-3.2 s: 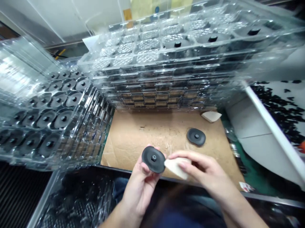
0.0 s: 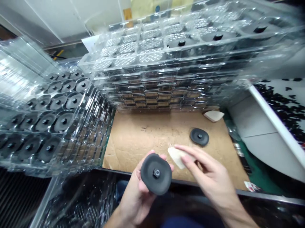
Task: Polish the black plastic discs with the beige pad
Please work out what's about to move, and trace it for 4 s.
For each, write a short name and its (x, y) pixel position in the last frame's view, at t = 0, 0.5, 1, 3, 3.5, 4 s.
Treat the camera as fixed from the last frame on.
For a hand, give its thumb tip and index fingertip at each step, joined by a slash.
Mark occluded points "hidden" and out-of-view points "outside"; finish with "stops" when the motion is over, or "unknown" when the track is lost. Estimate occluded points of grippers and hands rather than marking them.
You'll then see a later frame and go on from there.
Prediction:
black oval plastic disc: (156, 174) (161, 163) (164, 181) (156, 167) (168, 176) hidden
beige triangular pad: (177, 157) (169, 157) (158, 157) (163, 185) (156, 167) (151, 153)
left hand: (155, 184)/(153, 153) (161, 182)/(164, 162) (157, 185)/(168, 162) (164, 174)/(157, 151) (169, 180)/(165, 157) unknown
right hand: (177, 159)/(169, 151) (166, 179)/(149, 168) (174, 165)/(157, 165) (166, 176)/(151, 169) (183, 173)/(167, 164) (159, 156)/(148, 154)

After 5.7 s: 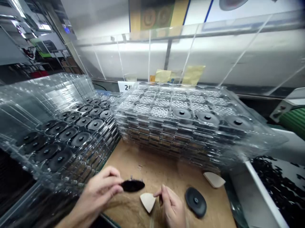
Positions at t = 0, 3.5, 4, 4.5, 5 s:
black oval plastic disc: (132, 185) (160, 109) stops
black oval plastic disc: hidden hidden hidden (178, 225) outside

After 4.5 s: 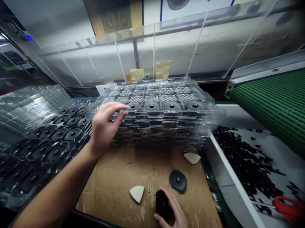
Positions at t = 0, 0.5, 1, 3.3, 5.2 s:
black oval plastic disc: (163, 206) outside (106, 201) outside (122, 227)
beige triangular pad: (137, 193) (137, 193) (137, 194) (140, 206) (130, 196)
left hand: (127, 118)/(130, 113) outside/(139, 222) (100, 209)/(108, 189) outside outside/(130, 206)
right hand: (156, 212)/(159, 189) (145, 219)/(132, 211) (133, 206)/(135, 192) (142, 212)/(131, 207) (133, 202)/(126, 199)

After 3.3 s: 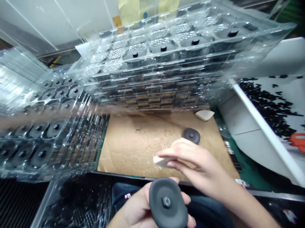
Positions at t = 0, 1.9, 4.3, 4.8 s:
black oval plastic disc: (168, 203) (151, 181) hidden hidden
beige triangular pad: (163, 161) (150, 154) (134, 189) (152, 175)
left hand: (159, 186)/(180, 189) (146, 194)/(153, 163) unknown
right hand: (169, 166)/(156, 163) (157, 159)/(147, 158) (149, 196)/(138, 195) (157, 182)/(146, 189)

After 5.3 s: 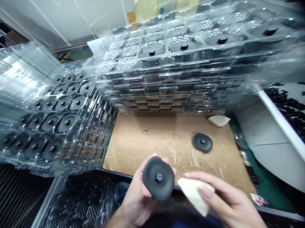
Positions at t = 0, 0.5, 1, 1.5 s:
black oval plastic disc: (159, 178) (161, 181) (156, 168) (161, 174)
beige triangular pad: (196, 193) (168, 176) (184, 180) (157, 177)
left hand: (155, 193)/(155, 158) (155, 196)/(155, 160) (150, 173)/(153, 156) (158, 176)/(158, 160)
right hand: (197, 187)/(186, 179) (184, 186)/(165, 176) (180, 173)/(171, 171) (172, 181)/(158, 170)

